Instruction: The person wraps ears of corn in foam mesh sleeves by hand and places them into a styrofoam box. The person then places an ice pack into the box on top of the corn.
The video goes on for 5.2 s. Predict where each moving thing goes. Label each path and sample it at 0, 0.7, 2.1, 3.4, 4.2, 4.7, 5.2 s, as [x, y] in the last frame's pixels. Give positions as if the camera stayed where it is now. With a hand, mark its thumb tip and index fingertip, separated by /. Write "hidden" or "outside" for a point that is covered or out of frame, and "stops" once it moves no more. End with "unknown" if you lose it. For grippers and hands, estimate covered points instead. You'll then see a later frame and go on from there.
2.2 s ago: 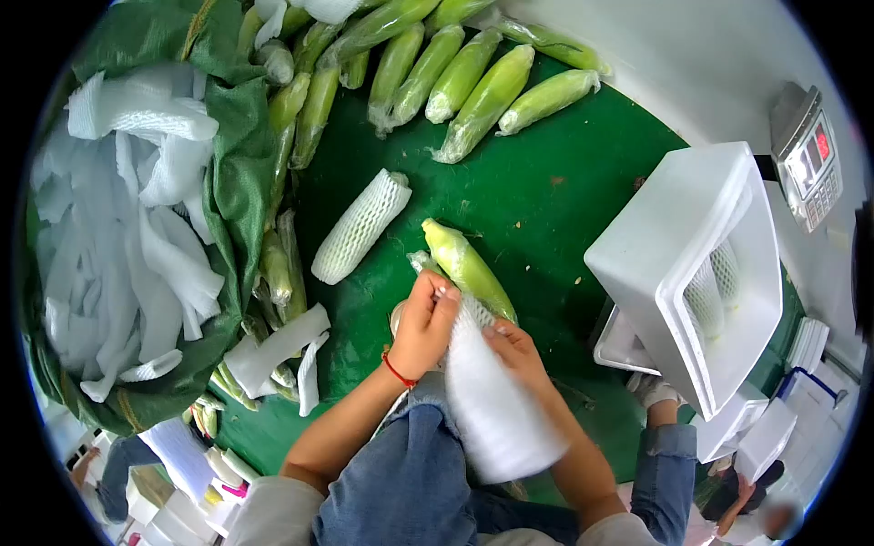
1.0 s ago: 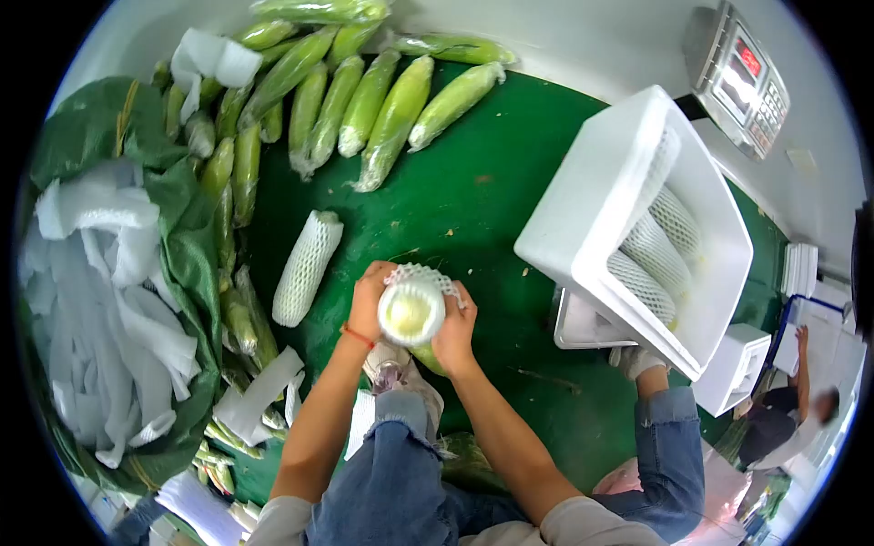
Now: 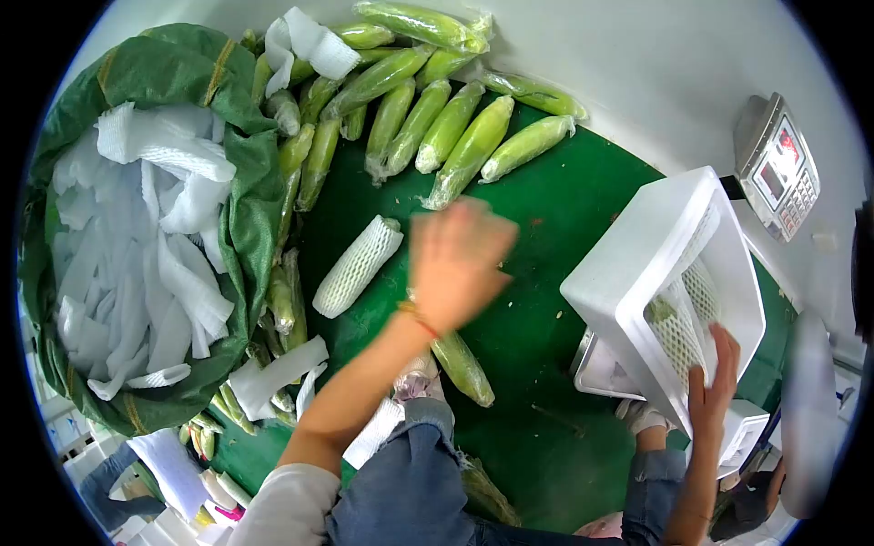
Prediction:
ear of corn in plastic film: [457, 360] [441, 340] [485, 299] [448, 367] [697, 303] [700, 322] [700, 322]
white foam mesh sleeve: hidden hidden [468, 402] [453, 350] [698, 303] [701, 322] [701, 322]
ear of corn in white mesh sleeve: [358, 266] [358, 266] [358, 266] [358, 266] [352, 268] [379, 285] [757, 446]
left hand: [497, 281]/[502, 238] [359, 292]/[334, 255] [457, 329]/[460, 320] [446, 313]/[457, 314] [424, 320]/[410, 269] [383, 340]/[377, 281] [668, 430]/[692, 420]
right hand: [681, 368]/[704, 331] [438, 361]/[453, 313] [478, 333]/[466, 328] [480, 324]/[482, 306] [698, 329]/[717, 293] [745, 457]/[753, 434] [760, 466]/[745, 422]

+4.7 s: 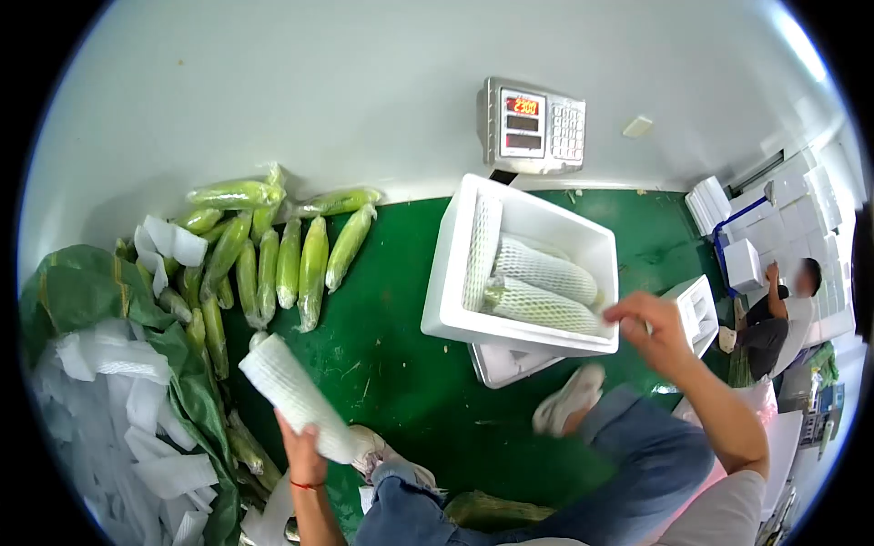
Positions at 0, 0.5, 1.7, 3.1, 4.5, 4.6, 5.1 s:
ear of corn in white mesh sleeve: [298, 397] [658, 309] [562, 256] stops
white styrofoam box: [523, 269] [523, 269] [523, 269] [523, 269] [523, 269] [523, 269] [544, 320]
white and blue ice pack: hidden hidden hidden hidden [486, 281] [488, 279] [516, 360]
left hand: [317, 428]/[293, 394] [541, 361]/[555, 341] [586, 396]/[577, 368] [628, 509]/[608, 497] [446, 266]/[446, 239] [451, 219]/[449, 191] [487, 316]/[490, 282]
right hand: [617, 328]/[606, 310] [674, 317]/[631, 305] [674, 535]/[667, 537] [653, 541]/[649, 537] [493, 307]/[497, 263] [526, 321]/[533, 282] [589, 382]/[599, 358]

